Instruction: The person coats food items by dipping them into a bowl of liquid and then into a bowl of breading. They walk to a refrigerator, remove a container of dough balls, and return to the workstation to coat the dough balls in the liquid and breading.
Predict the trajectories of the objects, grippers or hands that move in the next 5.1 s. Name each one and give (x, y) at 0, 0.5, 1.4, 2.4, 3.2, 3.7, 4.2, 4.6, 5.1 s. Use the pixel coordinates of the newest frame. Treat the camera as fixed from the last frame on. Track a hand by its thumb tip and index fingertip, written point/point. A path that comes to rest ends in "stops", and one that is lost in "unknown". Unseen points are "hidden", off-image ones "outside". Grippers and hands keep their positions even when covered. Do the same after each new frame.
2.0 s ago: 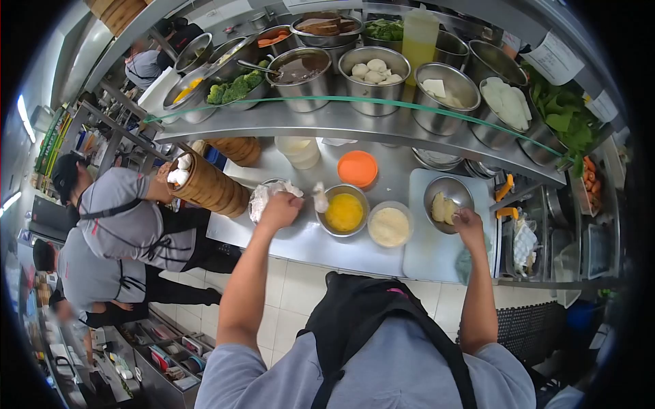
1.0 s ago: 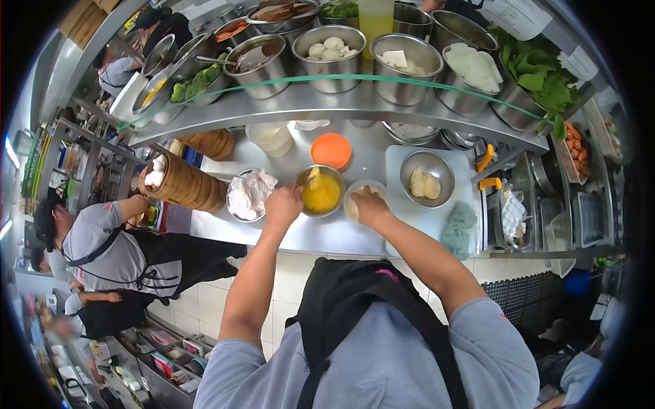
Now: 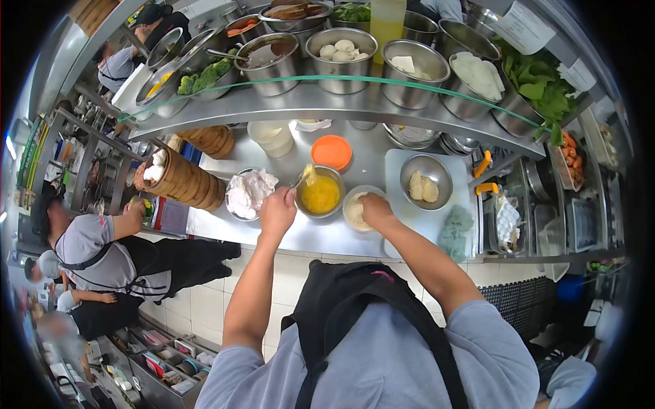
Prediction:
small metal tongs: (300, 181) (301, 192) (346, 201) (238, 188) (230, 195) (229, 198) (232, 200) (238, 200) (240, 202)
fish fillet piece: (309, 175) (311, 185) (360, 209) hidden hidden hidden hidden hidden hidden
left hand: (292, 189)/(291, 192) (294, 195)/(294, 198) (341, 203)/(331, 208) (239, 195)/(234, 191) (232, 204)/(227, 199) (227, 208)/(222, 203) (231, 208)/(227, 202) (237, 209)/(232, 202) (238, 209)/(233, 202)
right hand: (366, 212)/(359, 199) (367, 213)/(364, 202) (368, 202)/(367, 192) (358, 214)/(360, 214) (364, 215)/(359, 205) (367, 215)/(366, 213) (361, 210)/(363, 209) (362, 216)/(359, 201) (366, 217)/(366, 218)

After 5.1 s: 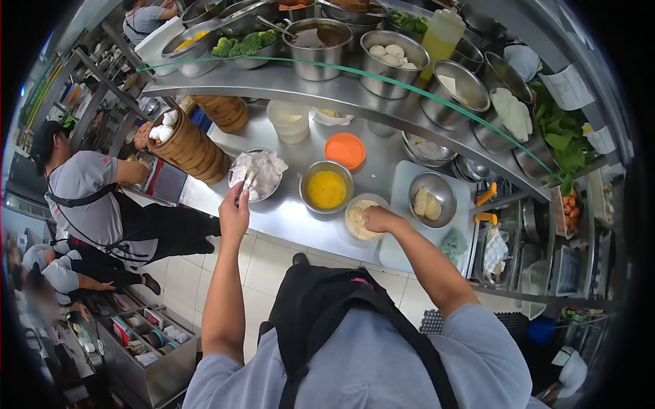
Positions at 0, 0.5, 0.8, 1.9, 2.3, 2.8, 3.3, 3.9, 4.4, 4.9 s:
small metal tongs: (248, 181) (249, 184) (249, 186) (256, 187) (255, 191) (261, 190) (260, 184) (258, 187) (260, 191) (264, 193)
left hand: (245, 188)/(241, 179) (248, 188)/(244, 178) (250, 191)/(245, 181) (256, 193)/(252, 185) (254, 197)/(250, 189) (260, 199)/(256, 190) (259, 193)/(257, 185) (256, 196)/(254, 188) (261, 197)/(258, 189) (262, 202)/(260, 195)
right hand: (369, 222)/(368, 222) (358, 213)/(359, 214) (363, 222)/(363, 205) (361, 218)/(357, 207) (367, 210)/(365, 202) (362, 224)/(363, 224) (355, 218)/(355, 216) (372, 208)/(370, 203) (361, 214)/(361, 213) (361, 217)/(360, 203)

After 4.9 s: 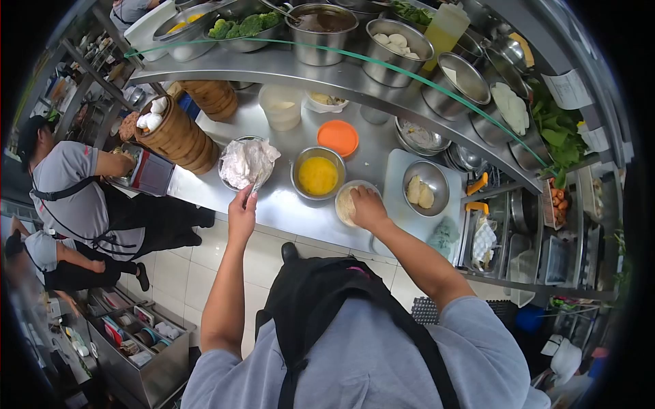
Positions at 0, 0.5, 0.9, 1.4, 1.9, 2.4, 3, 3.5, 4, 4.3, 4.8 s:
small metal tongs: (257, 182) (254, 178) (258, 176) (252, 181) (248, 166) (262, 164) (259, 155) (322, 185) (319, 177) (316, 171) (311, 159)
fish fillet piece: hidden hidden hidden (357, 203) (350, 205) (350, 200) (412, 186) (419, 187) stops
fish fillet piece: hidden hidden hidden hidden hidden hidden (259, 147) (326, 180) (324, 173) (323, 168) (321, 158)
left hand: (255, 191)/(253, 183) (253, 189)/(250, 180) (256, 188)/(254, 179) (249, 191)/(247, 182) (250, 170)/(244, 165) (278, 171)/(266, 165) (260, 156)/(257, 158) (319, 187)/(311, 189) (310, 173)/(301, 169) (312, 172)/(300, 168) (306, 158)/(299, 160)
right hand: (356, 206)/(354, 191) (359, 207)/(357, 206) (355, 214)/(355, 209) (367, 192)/(368, 189) (351, 211)/(356, 199) (359, 205)/(361, 192) (415, 186)/(415, 179) (421, 191)/(427, 183) (375, 209)/(372, 195) (356, 208)/(349, 195) (360, 203)/(353, 192)

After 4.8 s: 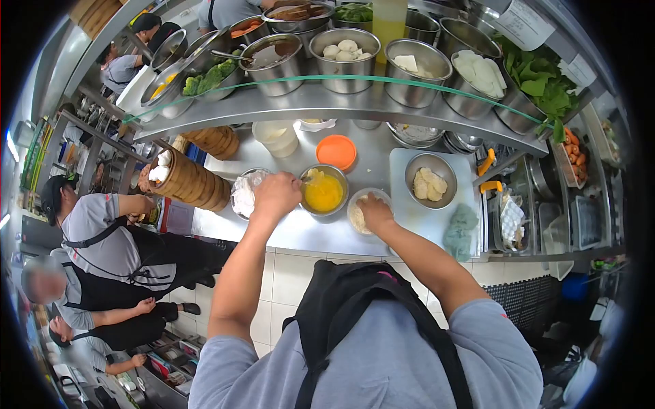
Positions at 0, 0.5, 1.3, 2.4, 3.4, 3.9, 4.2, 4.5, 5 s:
small metal tongs: (303, 180) (297, 182) (303, 197) (347, 208) (236, 197) (236, 202) (253, 202) (274, 189) (298, 187)
fish fillet piece: (312, 177) (309, 175) (311, 190) (355, 209) hidden hidden hidden hidden hidden
left hand: (297, 181)/(292, 183) (290, 185)/(289, 188) (296, 197)/(295, 197) (343, 214)/(336, 216) (230, 208)/(237, 204) (226, 214)/(237, 213) (242, 212)/(253, 212) (263, 198)/(275, 199) (290, 197)/(298, 197)
right hand: (368, 210)/(359, 200) (370, 212)/(365, 205) (372, 205)/(372, 194) (360, 208)/(356, 200) (364, 212)/(369, 200) (367, 200)/(375, 197) (356, 210)/(362, 208) (359, 216)/(362, 198) (359, 207)/(359, 202)

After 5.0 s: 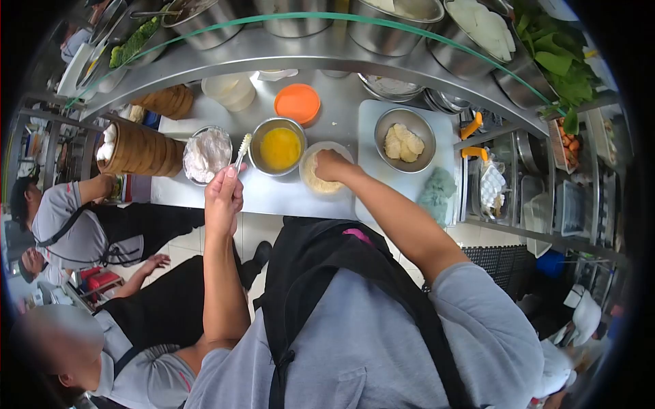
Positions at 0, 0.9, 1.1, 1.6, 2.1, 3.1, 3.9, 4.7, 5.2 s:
small metal tongs: (242, 152) (231, 164) (232, 167) (234, 177) (240, 174) (234, 176) (208, 177) (202, 171) (179, 160)
fish fillet piece: hidden hidden hidden (325, 158) (312, 171) hidden hidden (320, 164) (396, 142)
left hand: (232, 166)/(243, 164) (221, 177)/(233, 175) (221, 181)/(232, 179) (225, 189)/(236, 187) (230, 186)/(240, 184) (226, 187)/(237, 187) (200, 187)/(211, 187) (199, 178)/(196, 182) (173, 169)/(177, 171)
right hand: (320, 166)/(322, 160) (319, 163)/(322, 160) (318, 172)/(321, 165) (329, 159)/(331, 150) (318, 177)/(320, 164) (322, 170)/(324, 156) (314, 176)/(319, 174) (320, 169)/(325, 161) (399, 138)/(403, 130)

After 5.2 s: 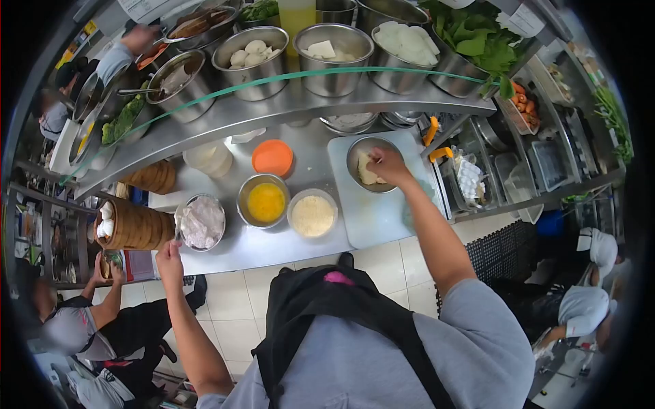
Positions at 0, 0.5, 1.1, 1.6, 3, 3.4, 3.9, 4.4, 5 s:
small metal tongs: (178, 229) (250, 209) (257, 207) hidden (247, 210) (248, 210) (307, 224) (299, 222) (271, 208)
fish fillet piece: hidden (256, 203) (267, 204) (267, 206) (256, 200) (255, 201) (317, 214) stops
left hand: (174, 238)/(178, 240) (246, 216)/(244, 216) (253, 205)/(250, 211) (251, 209)/(248, 211) (242, 214)/(243, 214) (241, 215)/(242, 216) (310, 233)/(301, 231) (291, 230)/(283, 224) (270, 215)/(264, 211)
right hand: (369, 164)/(370, 156) (371, 178)/(374, 173) (383, 189)/(385, 186) (317, 224)/(308, 211) (321, 216)/(311, 202) (333, 200)/(332, 187) (327, 193)/(322, 182) (322, 212)/(316, 211) (320, 207)/(319, 200)

